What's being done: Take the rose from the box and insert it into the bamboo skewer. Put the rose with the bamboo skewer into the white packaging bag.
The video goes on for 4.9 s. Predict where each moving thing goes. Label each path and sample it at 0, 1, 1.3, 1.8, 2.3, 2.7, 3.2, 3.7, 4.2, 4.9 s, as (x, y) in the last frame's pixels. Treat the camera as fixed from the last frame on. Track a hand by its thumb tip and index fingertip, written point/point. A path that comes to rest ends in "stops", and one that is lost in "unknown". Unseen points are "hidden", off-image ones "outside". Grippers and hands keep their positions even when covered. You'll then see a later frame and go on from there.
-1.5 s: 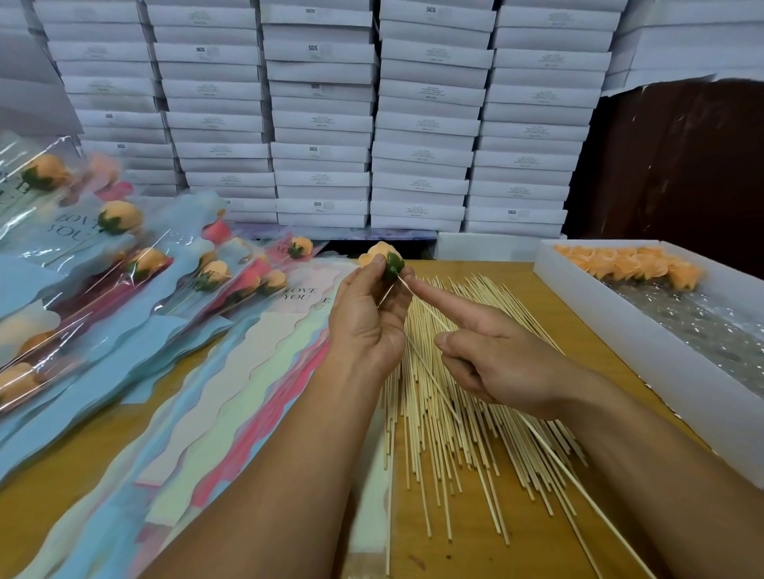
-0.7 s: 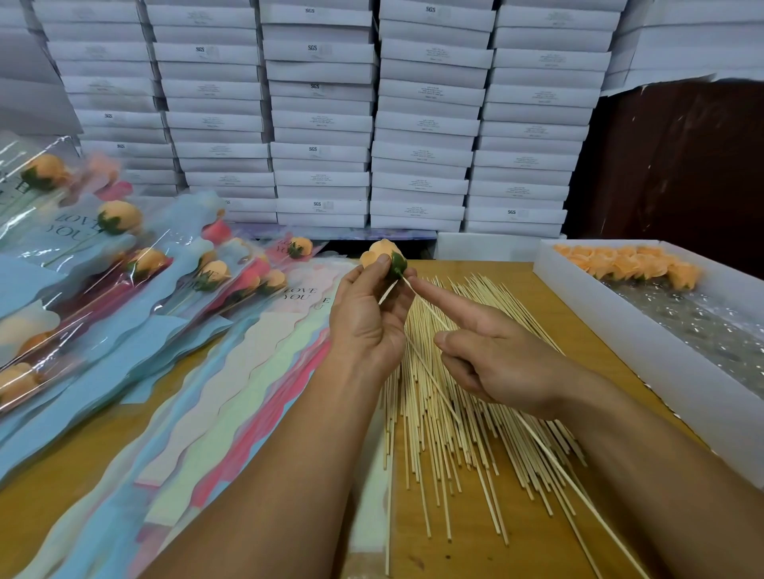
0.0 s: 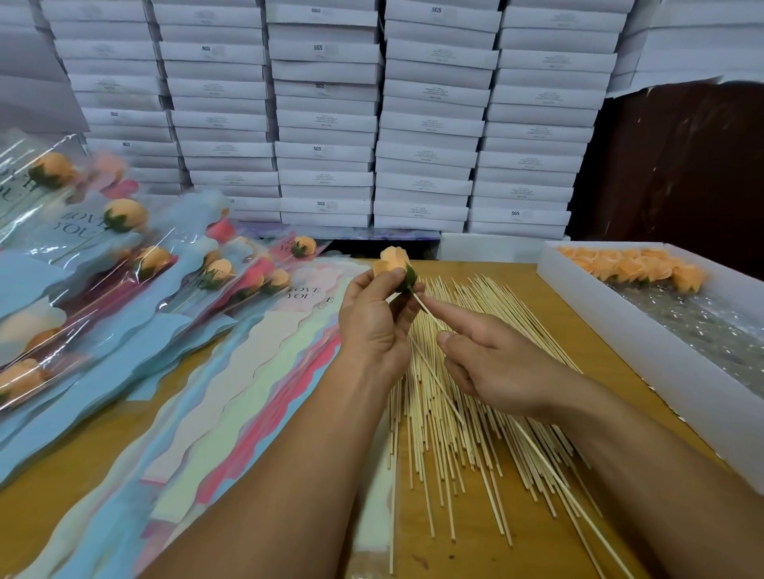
orange rose head: (395, 265) (422, 257) (421, 257) (422, 270) (450, 269) (467, 256) (451, 235) (462, 252) (462, 261) (462, 269)
bamboo skewer: (521, 430) (521, 418) (524, 417) (526, 416) (527, 416) (525, 413) (527, 405) (536, 405) (536, 415) (531, 416)
white LOVE YOU packaging bag: (239, 370) (239, 370) (230, 421) (229, 427) (306, 539) (444, 342) (443, 430) (485, 442) (461, 459) (453, 472)
left hand: (406, 275)/(392, 268) (285, 294)/(300, 278) (292, 322)/(282, 327) (290, 318)/(285, 327) (401, 353)/(403, 365) (531, 376)/(470, 377) (400, 273)/(396, 301) (403, 321)/(398, 295) (402, 324)/(405, 318) (382, 326)/(388, 328)
right hand: (437, 328)/(413, 282) (458, 311)/(432, 298) (458, 313)/(433, 298) (461, 322)/(436, 324) (450, 319)/(446, 327) (449, 341)/(463, 320) (440, 333)/(470, 318) (450, 315)/(462, 327) (444, 349)/(475, 335) (467, 315)/(476, 339)

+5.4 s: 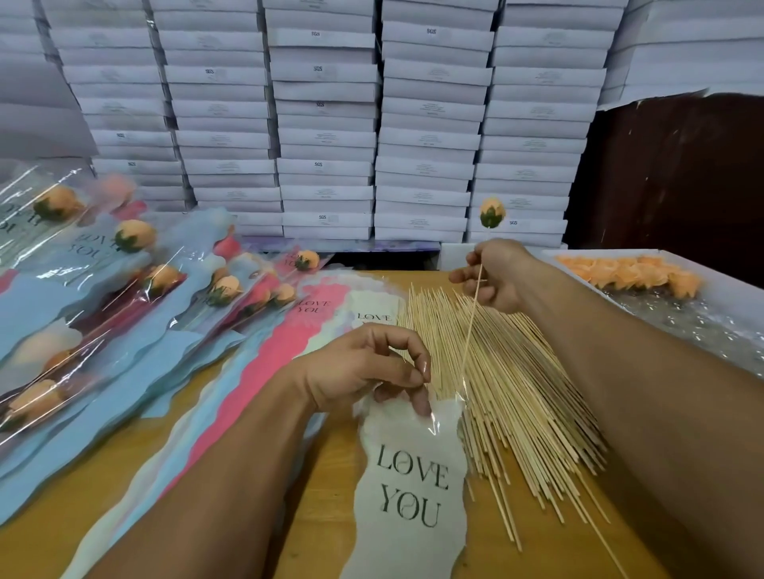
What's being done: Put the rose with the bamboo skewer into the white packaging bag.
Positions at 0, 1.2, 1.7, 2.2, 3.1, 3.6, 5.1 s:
orange rose head: (492, 212) (420, 248) (422, 266) (426, 306) (410, 366) (465, 320) (396, 224)
bamboo skewer: (470, 328) (430, 392) (428, 416) (441, 449) (376, 443) (444, 378) hidden
white LOVE YOU packaging bag: (409, 501) (432, 484) (413, 490) (423, 501) (347, 490) (417, 453) (413, 341)
left hand: (419, 380)/(425, 378) (410, 344)/(409, 340) (418, 350)/(417, 345) (421, 356)/(423, 349) (399, 325)/(402, 320) (435, 351)/(426, 371) (406, 325)/(402, 335)
right hand: (483, 264)/(473, 262) (416, 301)/(390, 308) (443, 273)/(431, 276) (428, 304)/(417, 303) (403, 324)/(400, 346) (461, 298)/(479, 285) (388, 346)/(395, 355)

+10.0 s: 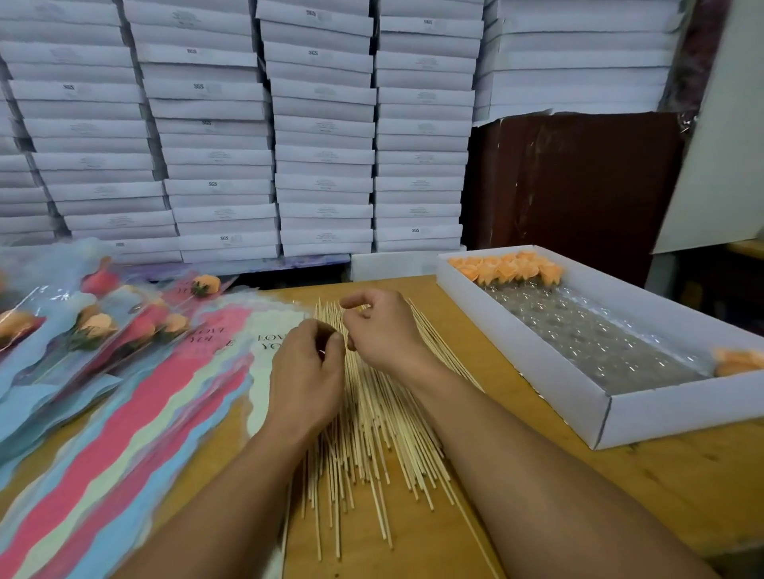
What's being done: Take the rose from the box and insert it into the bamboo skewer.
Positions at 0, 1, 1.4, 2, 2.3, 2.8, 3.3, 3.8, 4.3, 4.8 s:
orange rose head: (737, 362) (737, 362) (737, 362) (735, 361) (613, 307) (389, 309) (333, 339) (290, 329) (291, 321) (301, 323)
left hand: (332, 331)/(336, 338) (352, 337)/(352, 343) (339, 333)/(341, 339) (346, 341)/(343, 339) (363, 337)/(358, 330) (394, 343)/(378, 309) (379, 349)/(361, 327) (325, 329)/(314, 349) (324, 326)/(316, 342) (336, 325)/(328, 339)
right hand: (347, 311)/(338, 301) (372, 274)/(371, 271) unknown

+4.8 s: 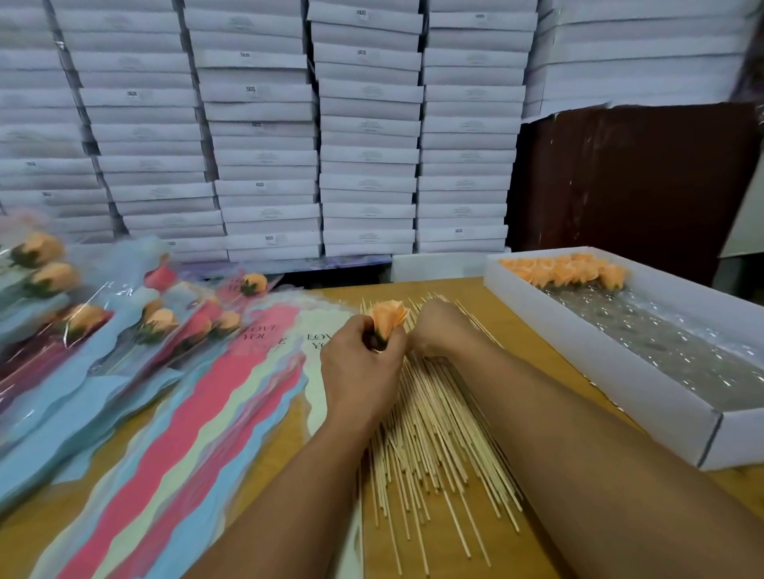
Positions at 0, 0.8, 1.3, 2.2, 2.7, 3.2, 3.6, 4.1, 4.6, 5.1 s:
orange rose head: (387, 320) (391, 315) (360, 301) (341, 298) (339, 300) (340, 300) (334, 303) (344, 309) (358, 311) (360, 313)
bamboo skewer: hidden (459, 411) (466, 408) (455, 444) (459, 445) (459, 445) (466, 449) (472, 443) (474, 436) (474, 435)
pink LOVE YOU packaging bag: (201, 420) (201, 420) (201, 420) (201, 420) (201, 420) (201, 420) (201, 420) (201, 420) (201, 420) (173, 458)
left hand: (398, 325)/(390, 339) (395, 317)/(389, 341) (359, 297)/(376, 313) (345, 288)/(352, 300) (343, 288)/(352, 300) (345, 291)/(351, 300) (350, 300)/(354, 308) (363, 307)/(365, 318) (234, 350)/(246, 350) (246, 355)/(239, 370)
right hand: (411, 339)/(423, 340) (426, 341)/(414, 337) (410, 310)/(392, 318) (370, 337)/(343, 347) (371, 336)/(345, 348) (373, 338)/(346, 350) (368, 341)/(368, 361) (378, 345)/(366, 363) (392, 340)/(375, 351) (392, 341)/(374, 353)

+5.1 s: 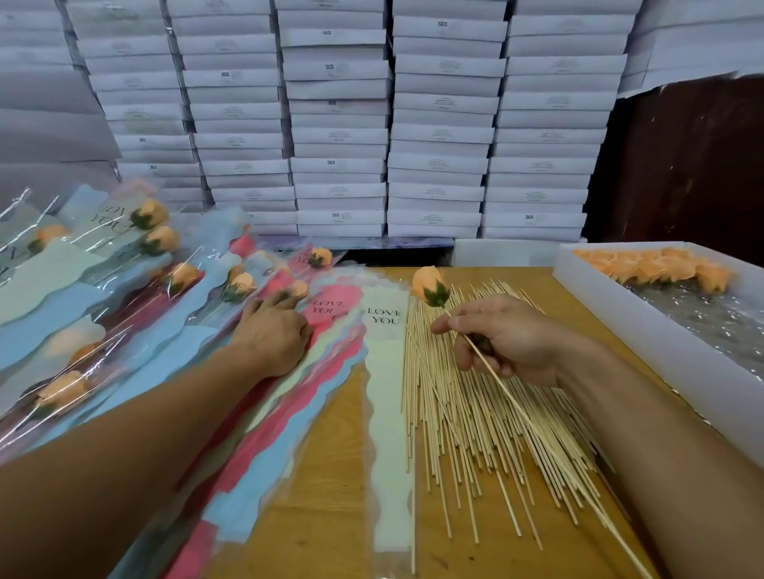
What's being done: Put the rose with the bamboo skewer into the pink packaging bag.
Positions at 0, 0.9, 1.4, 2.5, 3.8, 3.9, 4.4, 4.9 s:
orange rose head: (431, 286) (476, 277) (445, 264) (451, 284) (504, 179) (490, 187) (444, 259) (445, 278)
bamboo skewer: (531, 424) (510, 440) (507, 430) (528, 432) (460, 293) (451, 301) (404, 397) (392, 406)
pink LOVE YOU packaging bag: (253, 400) (409, 495) (436, 450) (402, 461) (363, 471) (375, 468) (397, 456) (386, 459)
left hand: (312, 322)/(305, 334) (432, 382)/(423, 377) (393, 275)/(375, 292) (394, 318)/(398, 316) (426, 353)/(426, 350) (421, 345)/(422, 342) (415, 318)/(413, 319) (418, 327)/(417, 325)
right hand: (453, 321)/(434, 331) (436, 315)/(447, 323) (420, 331)/(453, 316) (429, 344)/(453, 343) (488, 205)/(482, 204) (483, 216)/(466, 224) (421, 286)/(410, 313) (468, 255)/(453, 273)

